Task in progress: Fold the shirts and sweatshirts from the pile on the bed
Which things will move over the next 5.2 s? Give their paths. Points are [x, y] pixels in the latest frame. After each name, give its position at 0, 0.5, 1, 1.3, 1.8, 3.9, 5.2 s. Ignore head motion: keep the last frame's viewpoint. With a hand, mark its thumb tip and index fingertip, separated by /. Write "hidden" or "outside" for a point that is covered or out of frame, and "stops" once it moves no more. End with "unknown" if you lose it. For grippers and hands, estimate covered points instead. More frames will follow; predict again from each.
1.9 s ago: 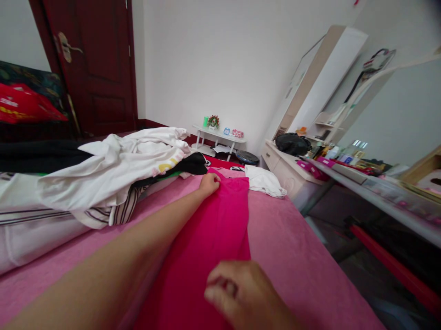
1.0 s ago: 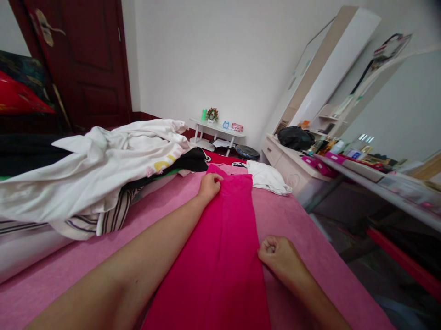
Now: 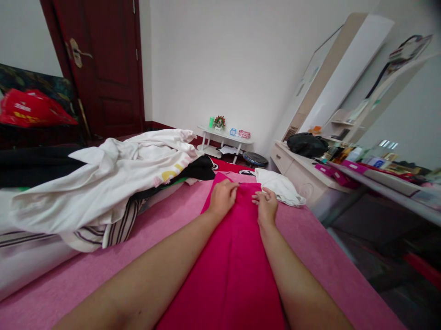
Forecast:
bright pink shirt: [231, 257] [226, 283] outside outside outside [239, 221] [248, 226]
left hand: [234, 192]/[237, 190] [214, 194]/[217, 181] [174, 265]/[203, 265] outside unknown
right hand: [259, 193]/[260, 187] [241, 203]/[243, 194] [269, 291]/[254, 262] outside unknown

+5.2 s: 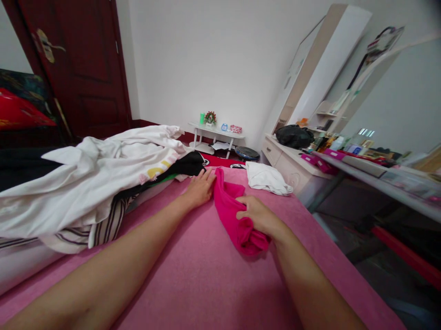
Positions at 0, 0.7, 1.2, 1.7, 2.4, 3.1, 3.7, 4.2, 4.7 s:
bright pink shirt: [236, 215] [272, 151] [265, 176] stops
white shirt with yellow print: [103, 174] [103, 174] [103, 174] [103, 174] [103, 174] [103, 174] [137, 160] [165, 206] [181, 218]
left hand: [210, 190]/[217, 177] [207, 187]/[207, 183] [207, 186]/[207, 182] [207, 186]/[208, 182] [209, 206]/[203, 194] [113, 154]/[105, 124] [169, 167]/[174, 161] [206, 231]/[217, 211] [152, 202]/[169, 183]
right hand: [237, 216]/[237, 213] [273, 155]/[274, 154] [289, 181]/[288, 177] [259, 188]/[265, 181] [258, 209]/[266, 203] [259, 218]/[266, 211] [259, 219]/[265, 212] [263, 218]/[264, 214] [262, 219]/[263, 214]

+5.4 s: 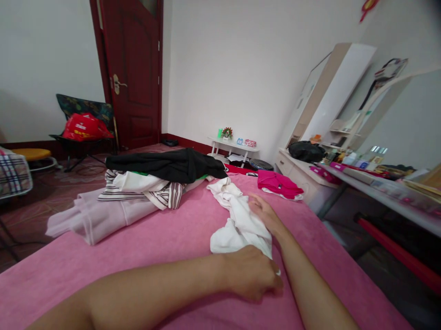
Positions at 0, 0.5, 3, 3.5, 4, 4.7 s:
white shirt with yellow print: [241, 222] [258, 191] [251, 235] [239, 202] [240, 198] [233, 194]
left hand: [267, 292]/[279, 298] [218, 177]/[222, 173] [218, 174]/[219, 166] [218, 190]/[220, 187] [209, 214]/[210, 197] [213, 229]/[215, 210]
right hand: [248, 206]/[247, 197] [341, 191]/[342, 192] [296, 198]/[296, 202] [269, 208]/[270, 206] [285, 201]/[289, 197] [245, 218]/[234, 215]

